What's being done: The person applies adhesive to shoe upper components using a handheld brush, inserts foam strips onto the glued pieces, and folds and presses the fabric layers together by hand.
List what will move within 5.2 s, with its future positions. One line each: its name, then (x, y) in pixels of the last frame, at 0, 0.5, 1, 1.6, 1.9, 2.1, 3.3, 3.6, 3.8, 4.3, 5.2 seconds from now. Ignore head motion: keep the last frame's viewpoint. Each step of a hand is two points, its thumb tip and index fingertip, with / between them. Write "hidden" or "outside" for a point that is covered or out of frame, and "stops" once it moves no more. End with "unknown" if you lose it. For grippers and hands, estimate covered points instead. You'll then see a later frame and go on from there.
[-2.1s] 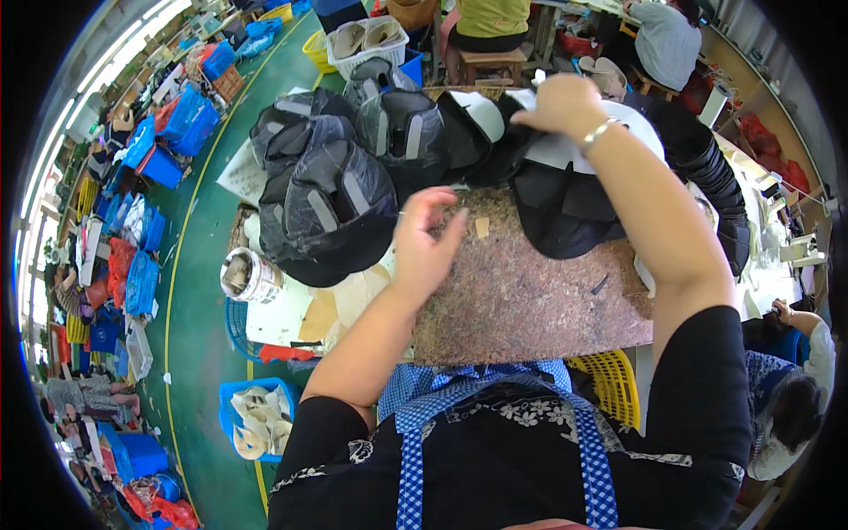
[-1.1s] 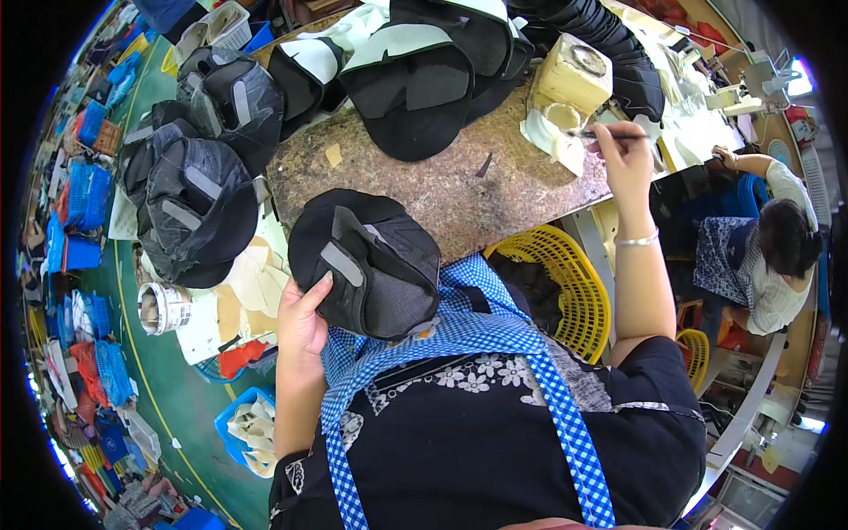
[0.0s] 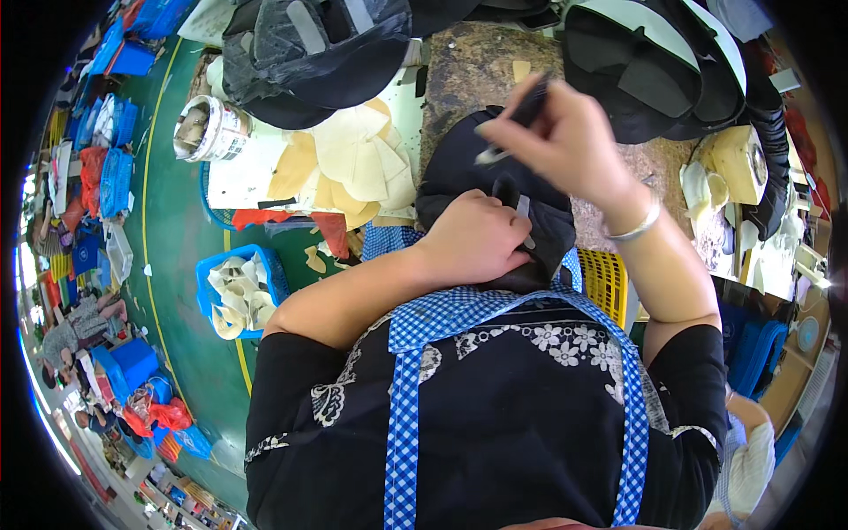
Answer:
black-handled glue brush: (517, 119) (493, 90) (456, 134) (569, 229) (706, 165) (703, 169) (670, 212) (582, 253) (605, 240) (715, 199) (643, 198)
black shoe upper with grey strips: (493, 199) (494, 196) (497, 211) (492, 192) (503, 194) (503, 194) (493, 143) (478, 147) (487, 126) (478, 121) (518, 161)
left hand: (517, 265)/(514, 234) (516, 260)/(515, 225) (515, 261)/(514, 229) (487, 247)/(490, 220) (388, 227)/(391, 216) (406, 232)/(402, 196) (490, 216)/(511, 192) (474, 184)/(502, 170) (488, 162)/(524, 154) (516, 203)/(504, 141) (534, 155)/(545, 155)
right hand: (498, 129)/(516, 122) (458, 105)/(487, 93) (451, 160)/(465, 120) (560, 229)/(571, 221) (720, 152)/(712, 156) (741, 178)/(738, 194) (675, 215)/(679, 193) (571, 252)/(591, 231) (582, 243)/(605, 227) (718, 198)/(716, 199) (630, 195)/(635, 194)

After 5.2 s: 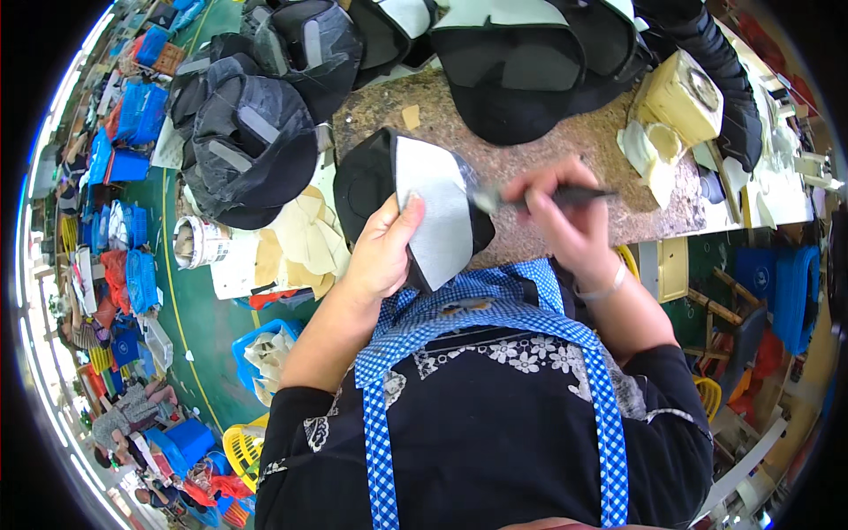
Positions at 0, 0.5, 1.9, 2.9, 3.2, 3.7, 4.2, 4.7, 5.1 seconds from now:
black-handled glue brush: (546, 196) (550, 193) (509, 226) (593, 135) (613, 106) (581, 47) (512, 45) (717, 174) (700, 153)
black shoe upper with grey strips: (413, 209) (410, 202) (435, 191) (191, 62) (198, 81) (193, 88) stops
black shoe upper with grey strips: (507, 69) (507, 69) (507, 69) (507, 69) (507, 69) (504, 65) (478, 75) (426, 231) (444, 232)
left hand: (423, 199)/(447, 190) (413, 178)/(436, 170) (365, 164)/(435, 136) (180, 90)/(176, 80) (176, 102)/(185, 95) (329, 141)/(346, 136) (370, 149)/(419, 167) (370, 226)/(386, 204) (395, 230)/(391, 207)
right hand: (529, 199)/(535, 195) (513, 218)/(532, 207) (489, 230)/(505, 200) (601, 118)/(600, 115) (573, 95)/(606, 92) (564, 60)/(596, 59) (530, 73)/(533, 63) (693, 155)/(704, 159) (701, 136)/(708, 154)

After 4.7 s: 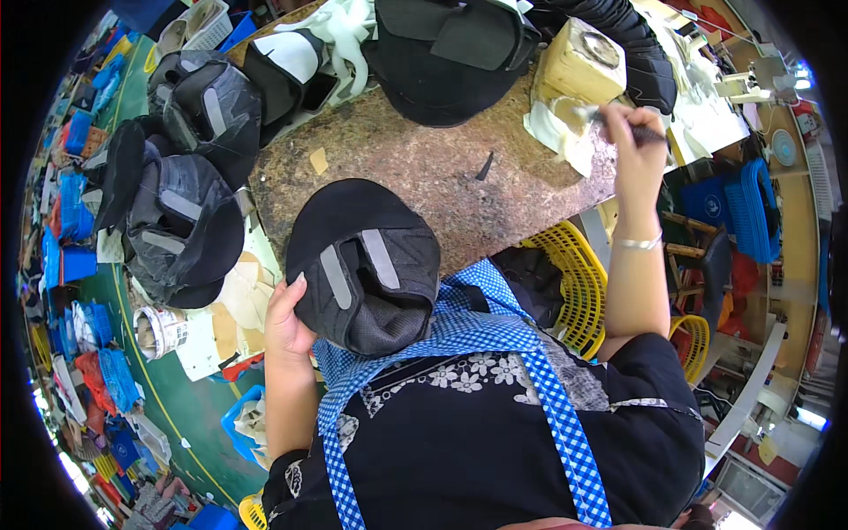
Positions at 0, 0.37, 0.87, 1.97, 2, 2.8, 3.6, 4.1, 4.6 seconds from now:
black-handled glue brush: (629, 127) (611, 112) (309, 243) (385, 299) (389, 303) (600, 137) (482, 238) (614, 116) (459, 247)
black shoe upper with grey strips: (363, 268) (377, 265) (384, 279) (384, 257) (382, 258) (331, 227) (300, 228) (322, 220) (326, 245)
left hand: (307, 278)/(318, 253) (331, 276)/(322, 254) (360, 299)/(293, 269) (351, 292)/(304, 270) (347, 291)/(306, 270) (320, 254)/(336, 233) (294, 247)/(325, 214) (354, 261)/(348, 246) (338, 236)/(357, 220)
right hand: (599, 117)/(612, 117) (608, 96)/(620, 110) (313, 270)/(321, 235) (375, 317)/(380, 301) (379, 304)/(385, 292) (609, 112)/(601, 122) (478, 250)/(477, 240) (617, 103)/(616, 112) (439, 258)/(445, 236)

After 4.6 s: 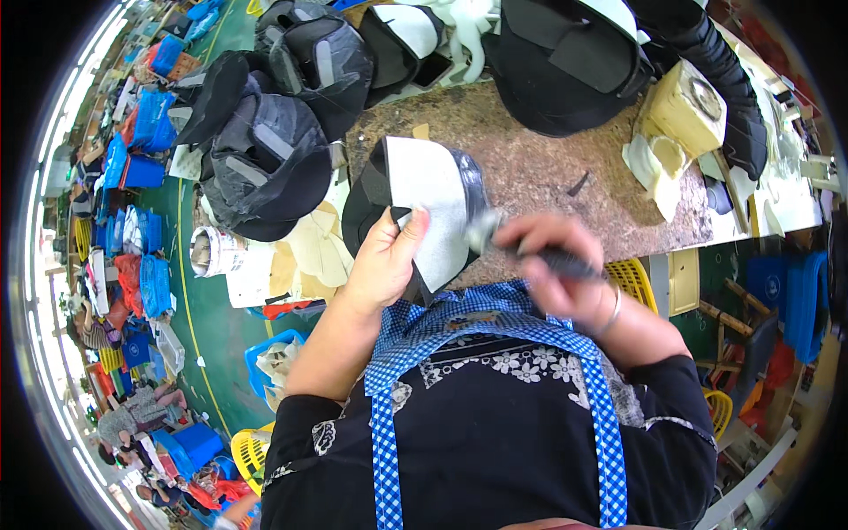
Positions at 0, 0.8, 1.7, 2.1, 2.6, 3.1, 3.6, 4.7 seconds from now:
black-handled glue brush: (541, 252) (588, 197) (510, 271) (504, 241) (471, 116) (516, 151) (575, 205) (493, 169)
black shoe upper with grey strips: (415, 215) (420, 202) (439, 216) (439, 230) (323, 137) stops
black shoe upper with grey strips: (398, 48) (398, 48) (398, 48) (398, 48) (398, 48) (382, 14) (420, 116) (460, 243)
left hand: (425, 208)/(446, 198) (439, 203)/(439, 169) (378, 202)/(424, 176) (369, 191)/(415, 170) (293, 168)/(265, 156) (408, 178)/(397, 150) (360, 213)/(365, 151) (440, 265)/(404, 237)
right hand: (520, 258)/(530, 238) (613, 190)/(604, 199) (513, 261)/(514, 230) (490, 241)/(508, 221) (468, 116)/(456, 86) outside (539, 177)/(553, 193) (498, 158)/(503, 155)

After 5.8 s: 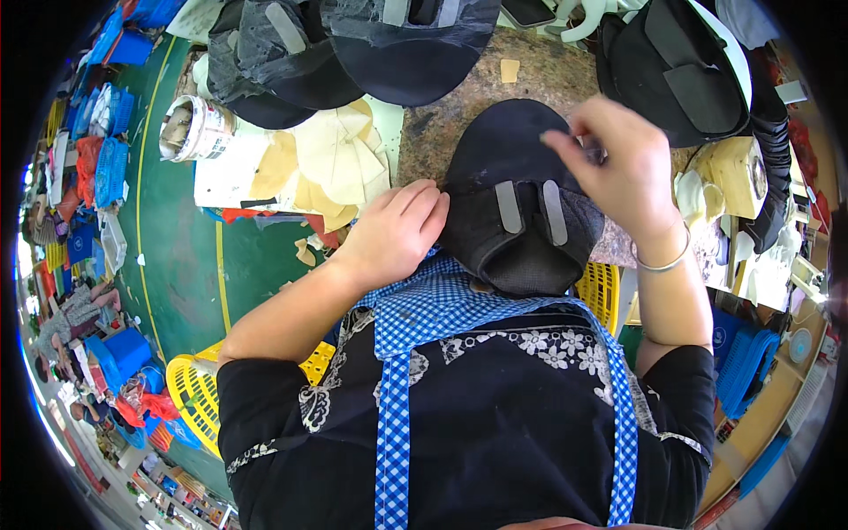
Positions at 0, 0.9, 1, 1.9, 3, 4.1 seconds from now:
black-handled glue brush: (592, 150) (668, 164) (675, 168) (740, 192) (575, 232) (674, 202)
black shoe upper with grey strips: (521, 199) (524, 197) (522, 198) (519, 202) (548, 130) (537, 176)
left hand: (429, 230)/(445, 202) (453, 229)/(429, 203) (447, 225)/(422, 197) (455, 212)/(463, 174) (528, 123)/(541, 141) (556, 183)/(560, 170)
right hand: (557, 155)/(566, 135) (640, 164)/(660, 164) (647, 161)/(660, 163) (753, 192)/(742, 196) (578, 223)/(592, 211) (688, 205)/(681, 202)

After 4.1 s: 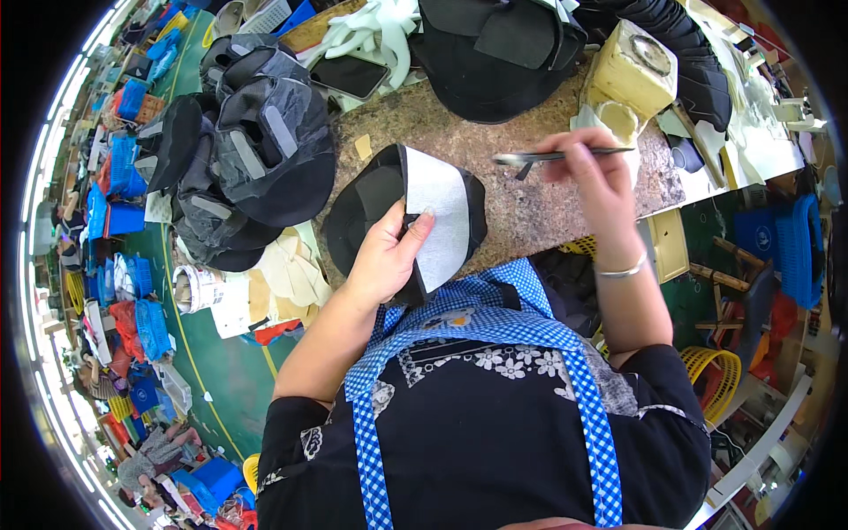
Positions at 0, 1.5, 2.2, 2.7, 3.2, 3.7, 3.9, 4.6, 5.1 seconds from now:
black-handled glue brush: (559, 155) (668, 147) (461, 230) (632, 146) (578, 19) (653, 162) (657, 122) (386, 188) (546, 171)
black shoe upper with grey strips: (404, 223) (395, 194) (394, 208) (390, 217) (342, 64) stops
black shoe upper with grey strips: (493, 50) (493, 50) (493, 50) (493, 50) (498, 25) (424, 243) (432, 240) (452, 257) (451, 244)
left hand: (431, 215)/(441, 200) (430, 240)/(427, 214) (330, 202)/(393, 175) (392, 255)/(387, 214) (363, 141)/(384, 149) (368, 235)/(377, 216) (374, 236)/(382, 218) (415, 272)/(352, 224) (411, 275)/(362, 228)
right hand: (575, 146)/(568, 149) (680, 124)/(673, 132) (444, 244)/(461, 219) (619, 107)/(623, 107) (567, 27)/(579, 13) (612, 153)/(630, 158) (639, 119)/(656, 124) (379, 215)/(391, 184) (518, 181)/(533, 173)

